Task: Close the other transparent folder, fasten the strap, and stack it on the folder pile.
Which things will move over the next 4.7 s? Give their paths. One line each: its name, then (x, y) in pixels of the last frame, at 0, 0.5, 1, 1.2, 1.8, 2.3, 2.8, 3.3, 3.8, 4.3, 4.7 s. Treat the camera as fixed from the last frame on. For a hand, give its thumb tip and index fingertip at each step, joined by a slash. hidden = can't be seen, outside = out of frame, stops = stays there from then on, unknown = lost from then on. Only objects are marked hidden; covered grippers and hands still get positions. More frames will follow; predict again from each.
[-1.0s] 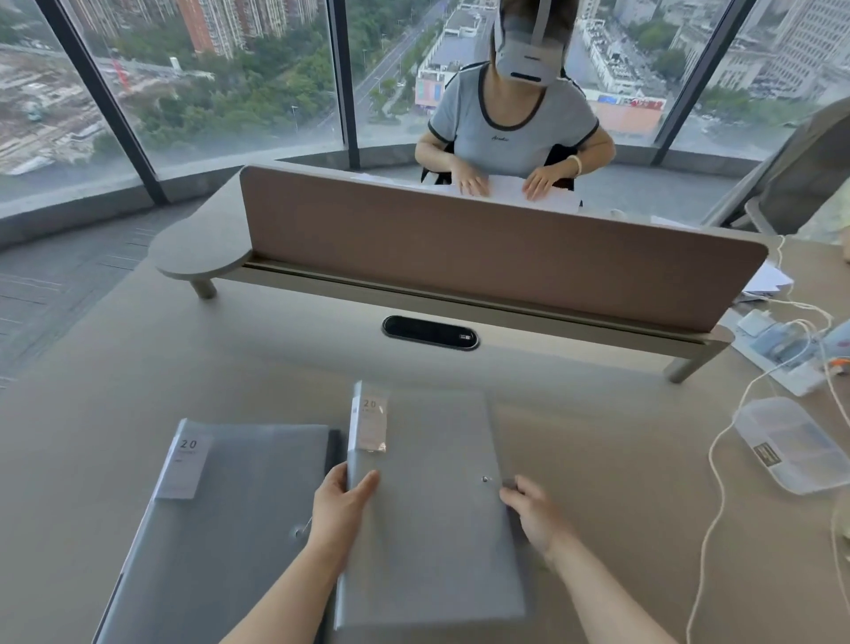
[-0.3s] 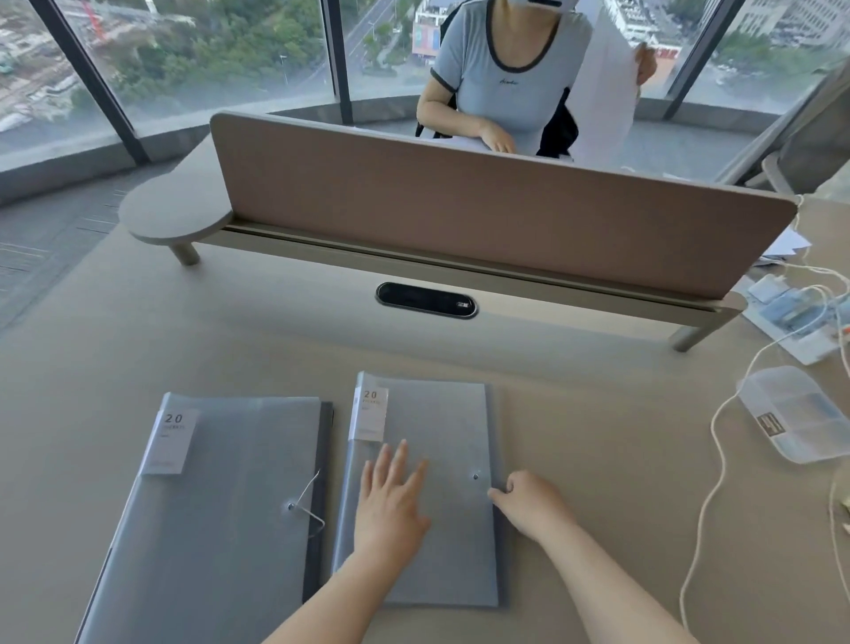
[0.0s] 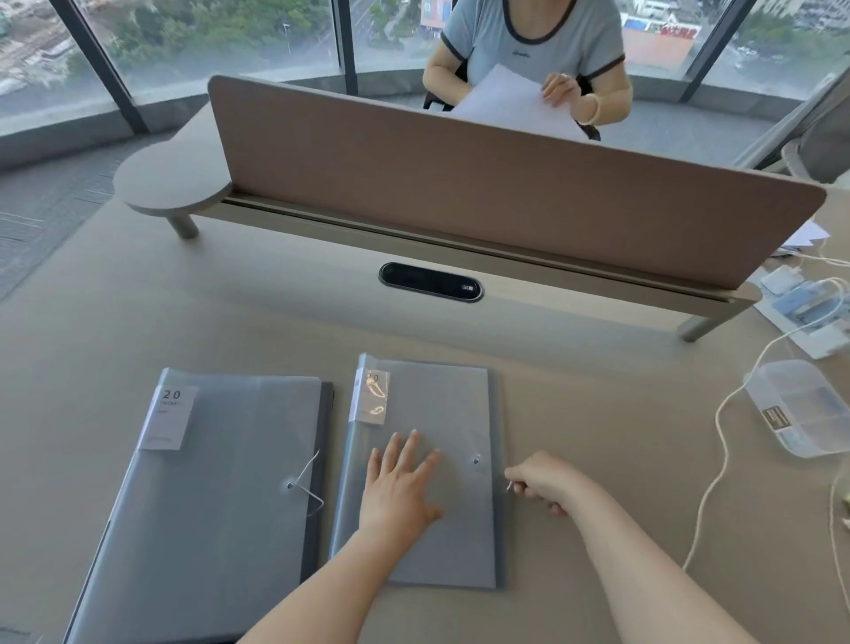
translucent gray folder with elastic strap: (421, 470) (420, 472) (419, 472) (421, 472) (420, 475) (423, 477) (424, 483) (319, 486) (221, 513) (206, 512) (210, 511)
left hand: (440, 503)/(437, 442) (440, 503)/(438, 444) (441, 504)/(436, 445) (440, 504)/(437, 444) (434, 501)/(427, 443) (383, 461)/(350, 441) (365, 444)/(354, 441) (236, 460)/(234, 455) (139, 482)/(128, 478) (142, 482)/(144, 486) (157, 474)/(167, 480)
right hand: (515, 481)/(520, 495) (462, 439)/(466, 451) (490, 479)/(496, 497) (507, 469)/(508, 485) (495, 434)/(491, 446) (515, 474)/(513, 480) (500, 463)/(506, 474) (405, 454)/(419, 463) (313, 481)/(323, 488) (307, 491)/(312, 496) (309, 490)/(313, 494)

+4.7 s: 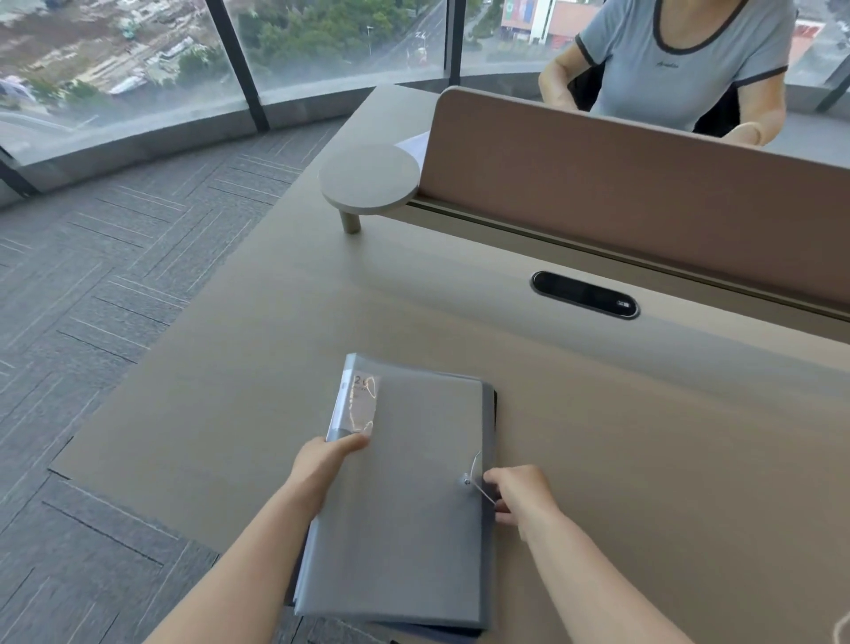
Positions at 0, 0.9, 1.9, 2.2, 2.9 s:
translucent gray folder with elastic strap: (402, 487) (423, 484) (291, 348) (287, 337) (288, 339)
pile of gray plastic folders: (401, 502) (420, 493) (283, 350) (277, 338) (277, 340)
left hand: (371, 447)/(365, 453) (378, 414)/(377, 432) (265, 280)/(267, 305) (261, 269)/(264, 297) (259, 267)/(265, 299)
right hand: (485, 482)/(486, 487) (499, 469)/(499, 478) (360, 351)/(355, 353) (357, 345)/(352, 348) (355, 344)/(360, 344)

